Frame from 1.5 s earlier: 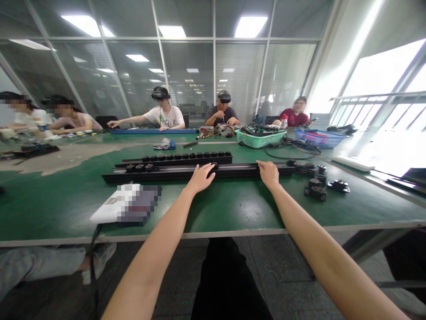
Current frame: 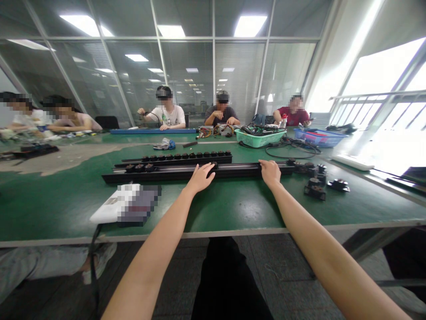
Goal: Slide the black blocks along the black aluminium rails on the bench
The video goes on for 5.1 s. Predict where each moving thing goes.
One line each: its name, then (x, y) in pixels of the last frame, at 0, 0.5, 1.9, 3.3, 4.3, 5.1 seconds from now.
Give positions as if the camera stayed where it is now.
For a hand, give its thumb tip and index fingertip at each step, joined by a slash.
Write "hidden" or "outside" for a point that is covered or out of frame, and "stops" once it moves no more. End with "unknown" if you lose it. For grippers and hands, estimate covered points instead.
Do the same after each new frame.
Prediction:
right hand: (263, 164)/(259, 161) (264, 164)/(259, 161) (267, 164)/(262, 161) (262, 164)/(263, 166) (268, 166)/(266, 163) (270, 168)/(268, 163)

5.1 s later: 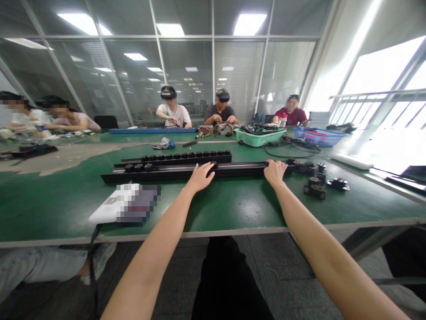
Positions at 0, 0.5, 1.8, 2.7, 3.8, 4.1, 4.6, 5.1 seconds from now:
right hand: (270, 167)/(267, 162) (270, 168)/(268, 162) (271, 170)/(271, 163) (271, 170)/(273, 165) stops

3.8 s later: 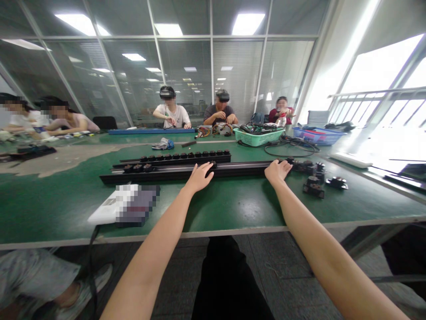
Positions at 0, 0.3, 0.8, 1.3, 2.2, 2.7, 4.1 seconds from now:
right hand: (271, 169)/(274, 165) (270, 169)/(274, 165) (272, 167)/(275, 164) (273, 169)/(274, 165) (273, 169)/(277, 165) (274, 168)/(278, 165) (281, 168)/(286, 163)

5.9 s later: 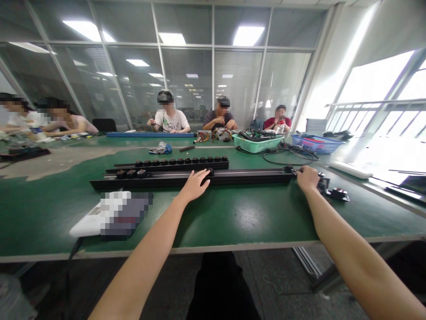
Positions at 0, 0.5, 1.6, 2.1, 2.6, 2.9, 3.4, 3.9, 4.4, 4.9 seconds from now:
black slider block: (207, 174) (208, 174) (208, 173) (208, 172) (207, 170) (214, 172) (218, 172) (220, 171) stops
black slider block: (141, 172) (141, 172) (157, 175) (166, 173) (195, 172) (203, 173) (206, 173) stops
right hand: (299, 172)/(300, 169) (289, 173)/(289, 171) (233, 171)/(229, 168) (207, 174)/(202, 170) (208, 175)/(206, 165) (214, 175)/(212, 167) (218, 173)/(214, 168) (218, 173)/(216, 167) stops

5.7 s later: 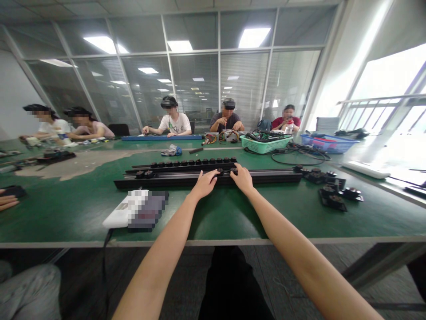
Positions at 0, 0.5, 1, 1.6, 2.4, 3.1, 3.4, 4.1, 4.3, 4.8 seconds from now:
right hand: (232, 172)/(234, 165) (233, 172)/(235, 173) (234, 172)/(236, 173) (234, 172)/(237, 173) (234, 171)/(239, 166) (236, 170)/(233, 167) stops

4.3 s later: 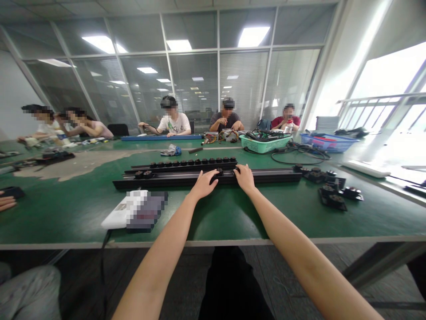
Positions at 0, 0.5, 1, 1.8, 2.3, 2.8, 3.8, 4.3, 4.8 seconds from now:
black slider block: (238, 170) (239, 170) (241, 170) (242, 171) (244, 170) (244, 171) (247, 171) (249, 171) (251, 171)
right hand: (236, 170)/(233, 167) (237, 170)/(234, 167) (240, 170)/(237, 167) (239, 171)/(238, 169) (241, 171)/(237, 167) (242, 171)/(239, 167) (246, 171)/(242, 168) (248, 171)/(244, 168) (249, 171)/(245, 168)

